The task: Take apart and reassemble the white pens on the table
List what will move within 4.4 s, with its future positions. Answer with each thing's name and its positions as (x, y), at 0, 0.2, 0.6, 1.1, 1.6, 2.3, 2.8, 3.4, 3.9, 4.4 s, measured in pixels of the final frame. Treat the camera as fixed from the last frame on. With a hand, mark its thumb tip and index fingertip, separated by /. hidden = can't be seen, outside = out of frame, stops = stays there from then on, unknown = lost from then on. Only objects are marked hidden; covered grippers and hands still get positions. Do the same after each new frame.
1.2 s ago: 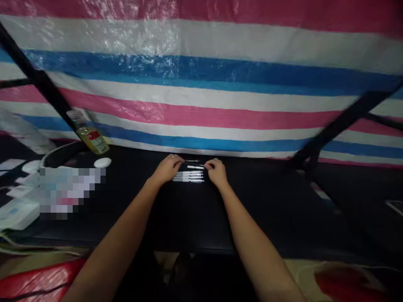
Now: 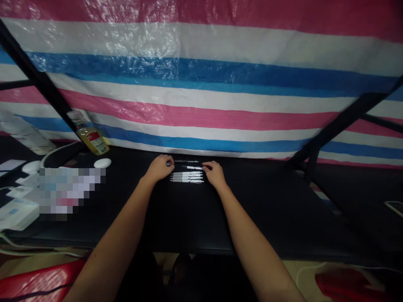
left hand: (171, 165)/(173, 166) (174, 166)/(176, 167) (186, 167)/(188, 166) (186, 165)/(189, 165) (186, 165)/(189, 166) (185, 165)/(189, 165) (187, 165)/(189, 165) (185, 165)/(185, 165) (183, 165)/(182, 162) (182, 160)/(183, 163)

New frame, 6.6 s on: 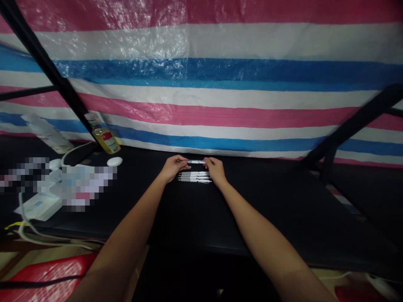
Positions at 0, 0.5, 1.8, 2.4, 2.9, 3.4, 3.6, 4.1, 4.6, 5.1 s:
left hand: (188, 162)/(187, 161) (176, 150)/(186, 157) (172, 148)/(190, 156) (178, 151)/(190, 157) (188, 160)/(187, 159) (186, 159)/(186, 157) (185, 160)/(186, 159) (185, 159)/(186, 158) (180, 160)/(182, 152) (181, 161)/(182, 154)
right hand: (205, 157)/(205, 165) (214, 151)/(204, 153) (212, 159)/(208, 155) (213, 157)/(208, 154) (210, 159)/(210, 158) (209, 161)/(209, 157) (209, 161)/(208, 159) (209, 160)/(208, 158) (210, 162)/(211, 155) (206, 162)/(208, 156)

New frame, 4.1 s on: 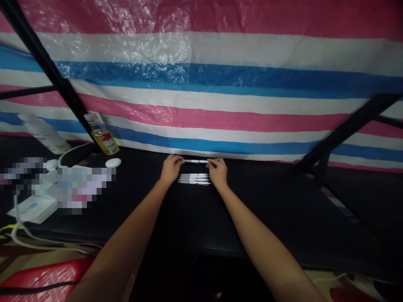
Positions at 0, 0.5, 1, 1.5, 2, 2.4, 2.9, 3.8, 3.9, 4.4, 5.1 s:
white pen: (194, 174) (194, 174) (194, 174) (194, 174) (196, 174) (199, 170) (197, 164) stops
left hand: (184, 161)/(185, 160) (180, 161)/(181, 154) (180, 163)/(181, 156) (180, 163)/(181, 158) (191, 173)/(195, 173) (191, 171)/(193, 171) (189, 164)/(191, 165) (189, 164)/(190, 169) (190, 163)/(191, 169) (192, 164)/(190, 156) (193, 166)/(191, 160)

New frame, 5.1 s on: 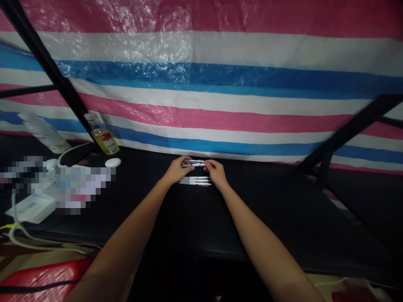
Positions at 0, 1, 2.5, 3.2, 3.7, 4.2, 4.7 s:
white pen: (198, 164) (198, 166) (203, 164) (202, 168) (200, 168) (201, 169) (196, 174)
left hand: (193, 166)/(192, 161) (191, 164)/(192, 171) (183, 167)/(192, 167) (191, 169)/(193, 170) (191, 168)/(195, 169) (185, 162)/(190, 157) (188, 162)/(190, 161)
right hand: (205, 162)/(203, 163) (205, 165)/(202, 164) (209, 162)/(208, 162) (207, 164)/(204, 163) (204, 165)/(203, 164) (205, 165)/(205, 166) (200, 171)/(201, 172)

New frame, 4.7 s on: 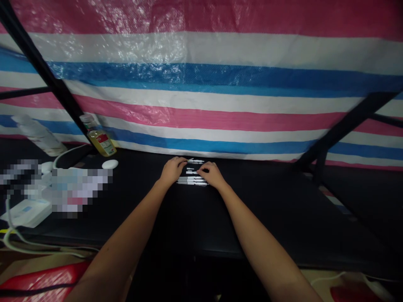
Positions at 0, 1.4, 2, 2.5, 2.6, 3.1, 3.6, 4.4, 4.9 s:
grey pen grip section: (190, 160) (188, 165) hidden hidden hidden (186, 169) (186, 169) hidden hidden
left hand: (186, 162)/(188, 161) (191, 164)/(192, 164) (186, 161)/(189, 160) (183, 166)/(183, 164) (184, 165)/(184, 164) (180, 161)/(181, 163) (182, 162)/(183, 163) (187, 168)/(189, 169) (186, 169)/(188, 170)
right hand: (197, 171)/(199, 172) (205, 166)/(203, 167) (204, 167)/(202, 169) (204, 167)/(202, 168) (204, 167)/(202, 168) (207, 164)/(204, 166) (206, 166)/(202, 167) (193, 172)/(189, 175) (199, 170)/(196, 174)

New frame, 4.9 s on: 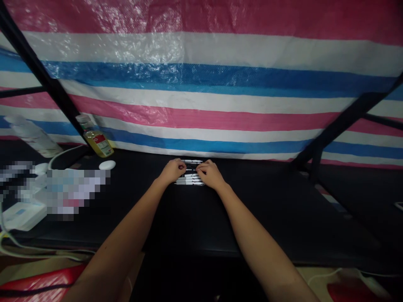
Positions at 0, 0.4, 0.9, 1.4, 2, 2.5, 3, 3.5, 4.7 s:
left hand: (185, 169)/(187, 170) (187, 169)/(189, 170) (184, 167)/(181, 168) (180, 166)/(182, 166) (181, 165)/(184, 166) (182, 166)/(185, 165) (182, 166)/(186, 165) (185, 165)/(189, 165) (176, 165)/(178, 165)
right hand: (198, 170)/(195, 174) (194, 171)/(191, 175) (205, 168)/(203, 167) (210, 167)/(206, 168) (213, 168)/(209, 170) (209, 168)/(205, 169) (207, 168)/(203, 169) (203, 166)/(200, 167) (204, 173)/(202, 172)

